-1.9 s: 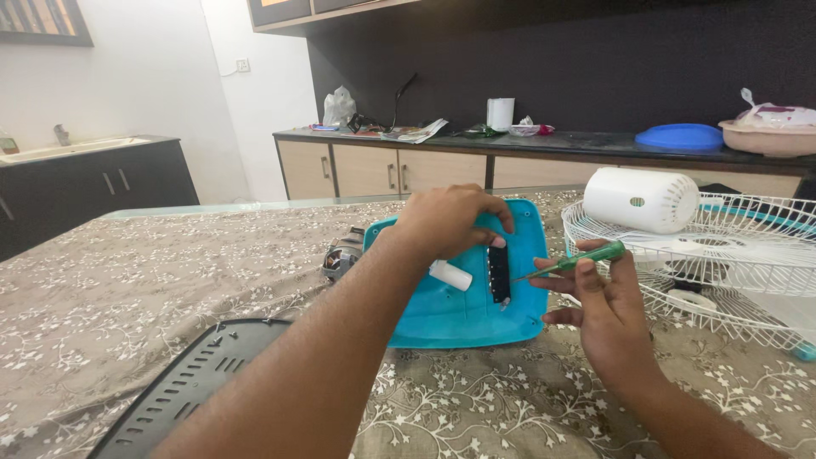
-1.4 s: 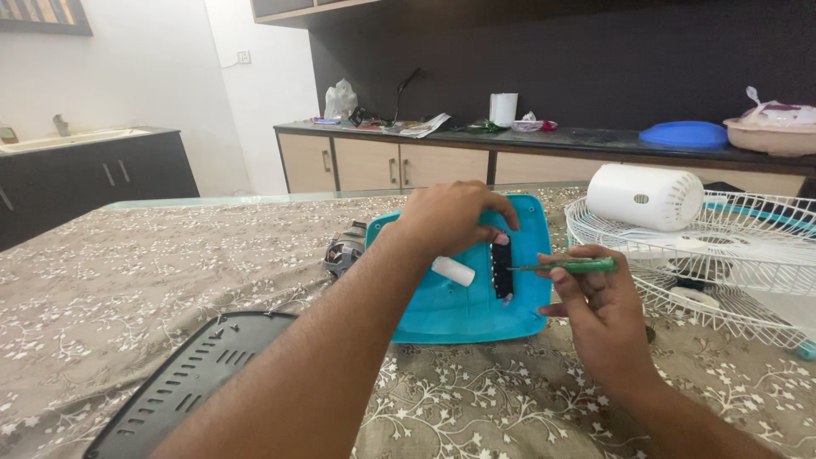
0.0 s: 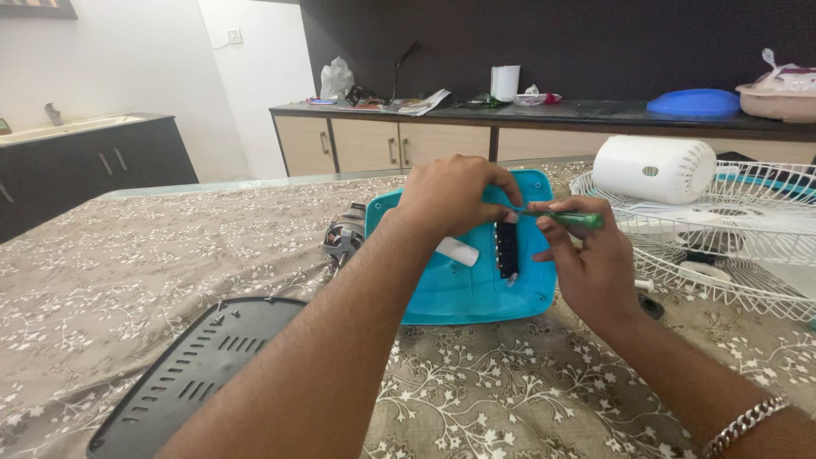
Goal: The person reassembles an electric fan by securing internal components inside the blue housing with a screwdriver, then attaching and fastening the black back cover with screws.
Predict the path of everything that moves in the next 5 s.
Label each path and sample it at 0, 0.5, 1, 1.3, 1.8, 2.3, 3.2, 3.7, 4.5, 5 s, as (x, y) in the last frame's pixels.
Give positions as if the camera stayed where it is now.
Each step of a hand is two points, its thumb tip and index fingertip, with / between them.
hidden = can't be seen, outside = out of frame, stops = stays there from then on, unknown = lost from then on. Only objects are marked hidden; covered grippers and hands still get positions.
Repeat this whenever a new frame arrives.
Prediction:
green-handled screwdriver: (558, 217) (560, 219) (558, 220) (560, 218) (556, 213) (543, 213) (531, 215) stops
right hand: (546, 224)/(555, 207) (549, 228)/(553, 208) (545, 229)/(552, 209) (548, 229)/(553, 210) (544, 224)/(560, 196) (543, 226)/(545, 184) (545, 236)/(529, 209) (546, 235)/(530, 215) (553, 233)/(537, 208) (547, 229)/(537, 205)

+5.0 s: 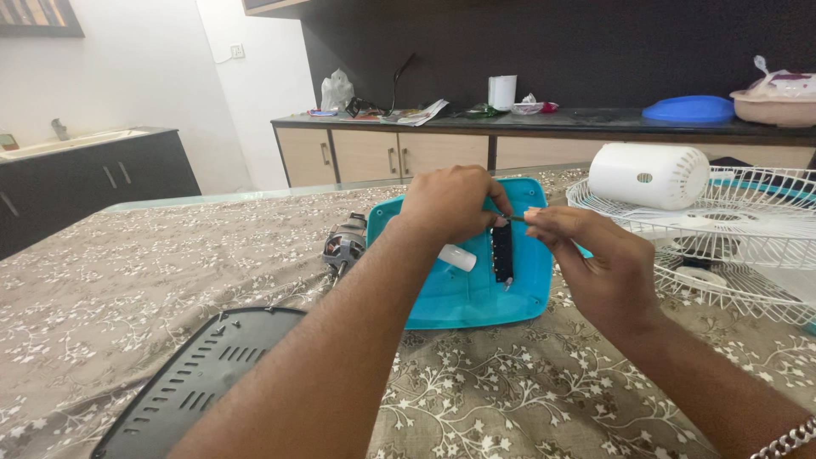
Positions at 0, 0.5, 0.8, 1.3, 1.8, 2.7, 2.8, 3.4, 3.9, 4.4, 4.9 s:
green-handled screwdriver: (525, 219) (544, 269) (521, 318) (513, 352) (509, 350) (529, 366) stops
small metal screw: hidden hidden hidden hidden hidden (417, 294) (448, 292) (490, 281) (506, 279) (499, 284) (500, 282)
left hand: (498, 229)/(503, 218) (500, 236)/(515, 203) (470, 170)/(460, 133) (302, 347)/(303, 324) (306, 350)/(307, 338) (412, 304)/(405, 297) (443, 301)/(437, 293) (483, 289)/(484, 276) (508, 287)/(505, 268) (493, 288)/(496, 276) (485, 286)/(484, 281)
right hand: (542, 237)/(532, 213) (541, 237)/(540, 221) (481, 329)/(477, 317) (474, 352)/(469, 345) (470, 355)/(467, 349) (469, 319)/(463, 311) (478, 306)/(458, 301) (499, 282)/(488, 301) (513, 281)/(510, 295) (510, 282)/(500, 287) (512, 273)/(505, 278)

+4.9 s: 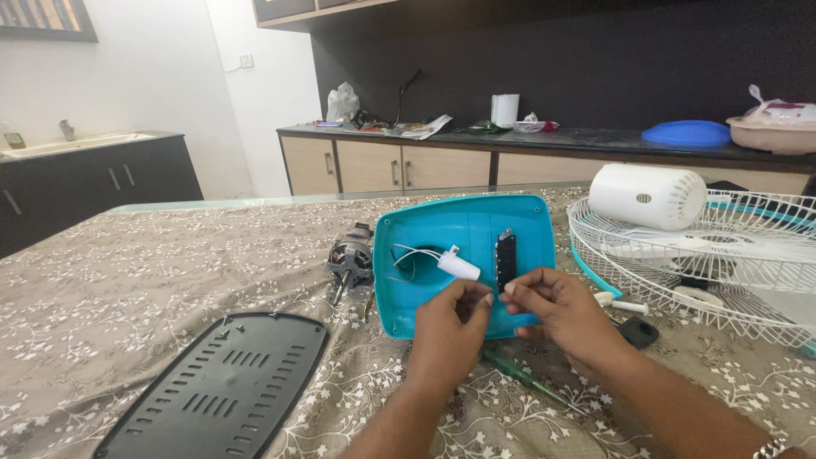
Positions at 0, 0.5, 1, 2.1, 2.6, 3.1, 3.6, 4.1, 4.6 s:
green-handled screwdriver: (528, 380) (528, 380) (528, 380) (528, 380) (528, 380) (528, 380) (513, 366) (571, 269) (566, 271)
small metal screw: (502, 296) (505, 293) (507, 293) (508, 298) (509, 299) (518, 305) (521, 302) (519, 302) (512, 296)
left hand: (488, 300)/(487, 294) (499, 321)/(500, 300) (493, 315)/(493, 303) (500, 325)/(502, 301) (499, 316)/(495, 299) (511, 321)/(504, 298) (518, 310)/(511, 299) (519, 311)/(509, 296) (517, 310)/(506, 289)
right hand: (514, 287)/(508, 292) (515, 297)/(509, 290) (523, 302)/(510, 294) (521, 302)/(515, 300) (514, 297)/(528, 300) (508, 337)/(529, 351) (517, 378)/(511, 363) (609, 249)/(590, 252) (568, 273)/(557, 257)

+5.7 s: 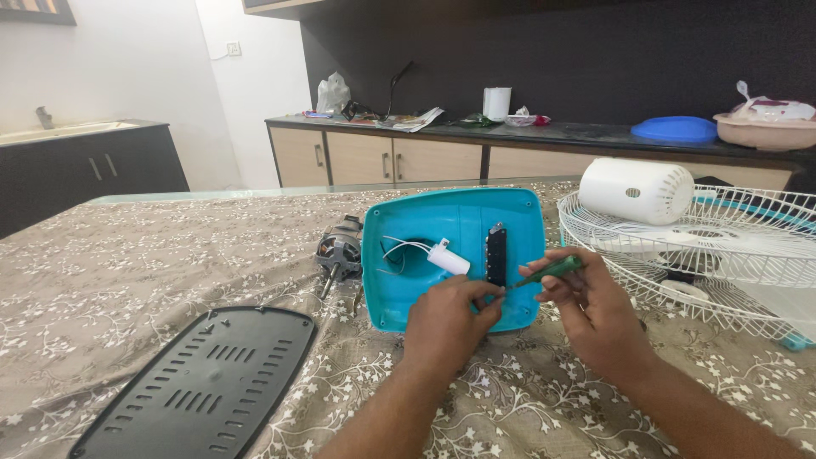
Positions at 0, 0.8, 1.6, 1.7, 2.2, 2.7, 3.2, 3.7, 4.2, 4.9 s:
blue plastic fan base housing: (454, 260) (454, 260) (455, 264) (455, 262) (453, 232) (463, 234) (456, 235) stops
green-handled screwdriver: (546, 273) (538, 288) (560, 282) (550, 285) (575, 285) (587, 262) (554, 268) (549, 273) stops
small metal screw: (504, 289) (499, 293) (489, 289) (489, 289) (489, 289) (489, 289) (492, 277) (490, 279) stops
left hand: (501, 309)/(499, 291) (503, 303)/(479, 298) (391, 295)/(381, 288) (383, 292)/(379, 290) (461, 291)/(448, 278) (486, 296)/(464, 278) stops
right hand: (550, 284)/(546, 256) (533, 302)/(541, 279) (527, 293)/(550, 288) (519, 301)/(547, 292) (532, 287)/(550, 291) (612, 237)/(580, 261) (553, 270)/(550, 264) (542, 282)/(543, 270) (539, 285)/(543, 268) (535, 289)/(540, 271)

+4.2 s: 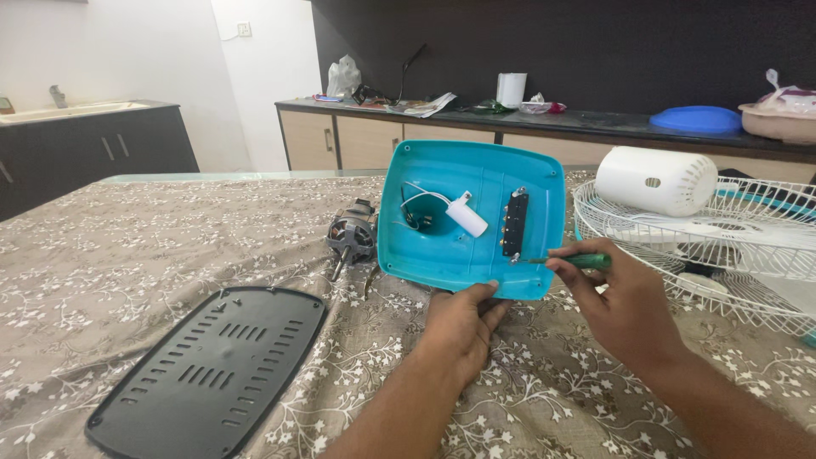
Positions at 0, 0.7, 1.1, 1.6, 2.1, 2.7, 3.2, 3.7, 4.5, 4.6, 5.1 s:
green-handled screwdriver: (564, 260) (561, 263) (558, 256) (545, 258) (545, 258) (541, 255) (544, 257) (546, 247) (543, 244) (543, 244) (552, 248)
right hand: (556, 271)/(559, 255) (551, 276)/(557, 257) (547, 266)/(564, 225) (542, 273)/(538, 239) (541, 278)/(542, 238) (554, 273)/(545, 237) (540, 272)/(539, 236) (558, 253)/(551, 211) (553, 255)/(551, 213) (554, 251)/(550, 213) (554, 252)/(555, 222)

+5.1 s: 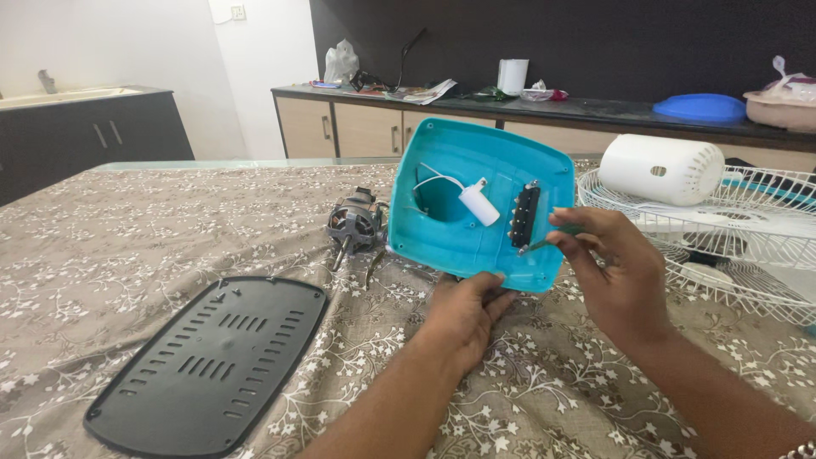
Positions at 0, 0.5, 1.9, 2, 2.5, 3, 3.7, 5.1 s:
blue plastic fan base housing: (481, 205) (473, 205) (468, 213) (467, 213) (472, 210) (463, 205) (466, 208) (468, 217)
green-handled screwdriver: (556, 237) (555, 240) (533, 259) (532, 259) (529, 257) (534, 254) (520, 254) (618, 327)
small metal screw: (522, 251) (515, 248) (510, 253) (509, 253) (511, 253) (504, 245) (507, 248) (503, 260)
left hand: (498, 275)/(484, 254) (493, 273)/(487, 257) (490, 283)/(478, 262) (490, 282)/(479, 260) (491, 282)/(480, 259) (486, 276)/(478, 256) (488, 278)/(479, 257) (419, 253)/(397, 246)
right hand: (558, 242)/(560, 211) (563, 251)/(567, 222) (544, 266)/(553, 286) (544, 262)/(537, 284) (537, 263)/(561, 276) (534, 251)/(535, 262) (536, 267)/(550, 272) (581, 297)/(585, 289)

